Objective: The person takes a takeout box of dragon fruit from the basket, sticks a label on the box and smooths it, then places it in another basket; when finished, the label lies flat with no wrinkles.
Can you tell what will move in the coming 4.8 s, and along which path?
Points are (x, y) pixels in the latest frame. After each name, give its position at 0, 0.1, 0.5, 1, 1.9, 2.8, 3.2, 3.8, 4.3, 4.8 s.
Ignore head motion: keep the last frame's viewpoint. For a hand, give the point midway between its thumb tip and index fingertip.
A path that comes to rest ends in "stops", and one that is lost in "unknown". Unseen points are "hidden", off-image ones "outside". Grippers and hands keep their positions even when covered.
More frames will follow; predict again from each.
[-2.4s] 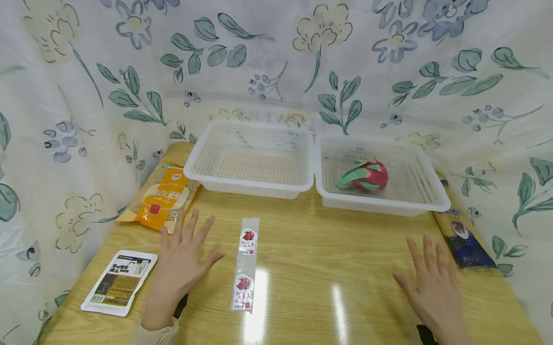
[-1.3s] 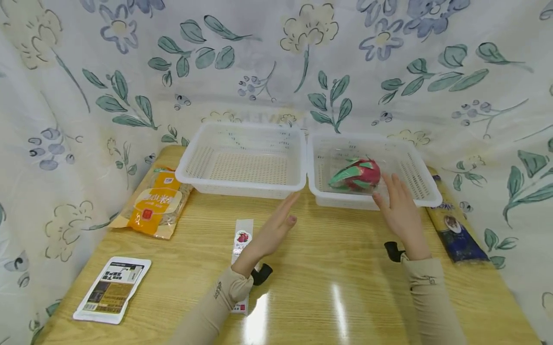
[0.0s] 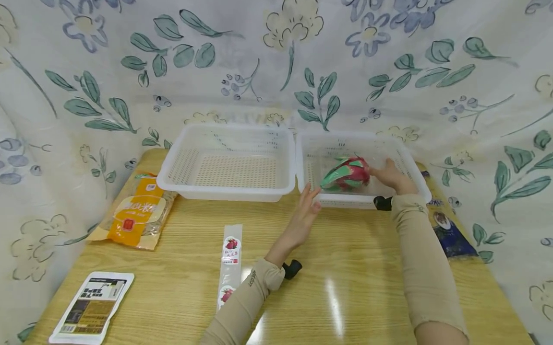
clear plastic takeout box with dragon fruit: (348, 172) (348, 172) (347, 171) (346, 168) (353, 164) (300, 221) (292, 249) (298, 255) (296, 259) (296, 259)
left hand: (314, 194) (314, 195) (314, 195) (315, 196) (300, 180) (256, 212) (253, 239) (261, 249) (223, 240) (217, 251)
right hand: (373, 163) (374, 166) (375, 174) (377, 162) (395, 169) (346, 222) (332, 251) (334, 257) stops

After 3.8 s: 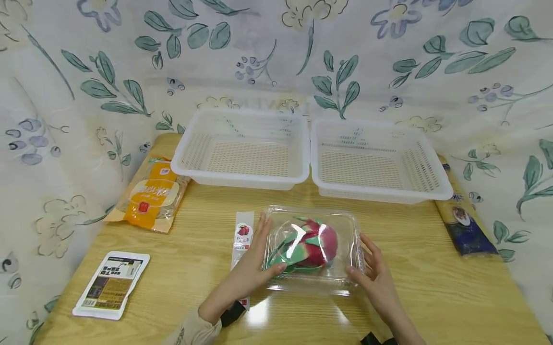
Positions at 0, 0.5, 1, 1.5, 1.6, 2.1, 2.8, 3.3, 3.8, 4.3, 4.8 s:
dragon fruit sticker label: (243, 236) (243, 236) (243, 236) (241, 238) (239, 237) (222, 234) (271, 250) (287, 258) (283, 267) (259, 278) (264, 291)
white sticker backing strip: (240, 257) (240, 257) (240, 257) (236, 260) (235, 260) (223, 260) (265, 283) (280, 288) (279, 279) (251, 278) (230, 278)
left hand: (274, 240) (235, 228) (229, 239) (228, 257) (226, 259) (219, 250) (266, 259) (285, 269) (281, 264) (248, 249) (218, 230)
right hand: (348, 251) (348, 252) (347, 252) (347, 253) (347, 253) (346, 253) (286, 245) (291, 240) (283, 248) (260, 273) (266, 276)

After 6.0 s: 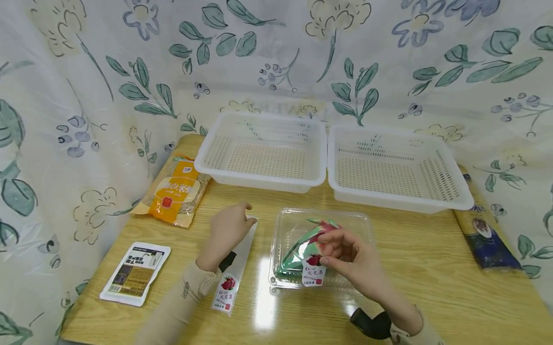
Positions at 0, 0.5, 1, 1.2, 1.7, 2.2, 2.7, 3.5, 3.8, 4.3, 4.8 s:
clear plastic takeout box with dragon fruit: (323, 249) (323, 249) (323, 249) (323, 249) (323, 249) (321, 249) (320, 250) (327, 244) (326, 245) (319, 244) (309, 222)
dragon fruit sticker label: (314, 269) (326, 239) (329, 240) (329, 240) (328, 240) (327, 244) (326, 238) (328, 241) (327, 240) (321, 238) (308, 213)
left hand: (248, 215) (315, 227) (321, 248) (320, 249) (319, 249) (322, 250) (318, 266) (296, 239) (293, 238) (282, 236) (268, 217)
right hand: (314, 250) (326, 218) (322, 225) (321, 227) (318, 223) (319, 243) (321, 263) (359, 246) (363, 245) (360, 240) (352, 213)

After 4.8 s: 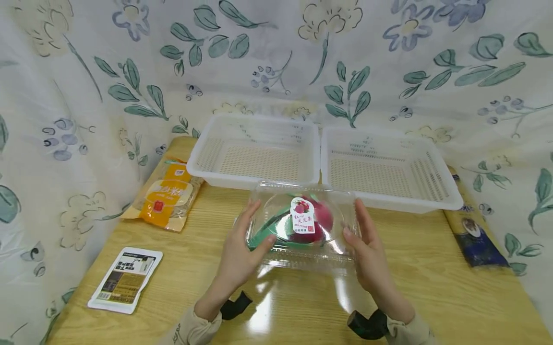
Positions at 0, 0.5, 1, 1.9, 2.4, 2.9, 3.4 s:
clear plastic takeout box with dragon fruit: (303, 224) (295, 196) (280, 165) (265, 143) (254, 146) (257, 149) (257, 153)
dragon fruit sticker label: (302, 215) (294, 183) (288, 150) (265, 127) (255, 133) (259, 137) (258, 144)
left hand: (263, 219) (244, 190) (214, 162) (216, 169) (216, 170) stops
right hand: (346, 214) (337, 184) (328, 157) (297, 130) (282, 134) (282, 141) (280, 146)

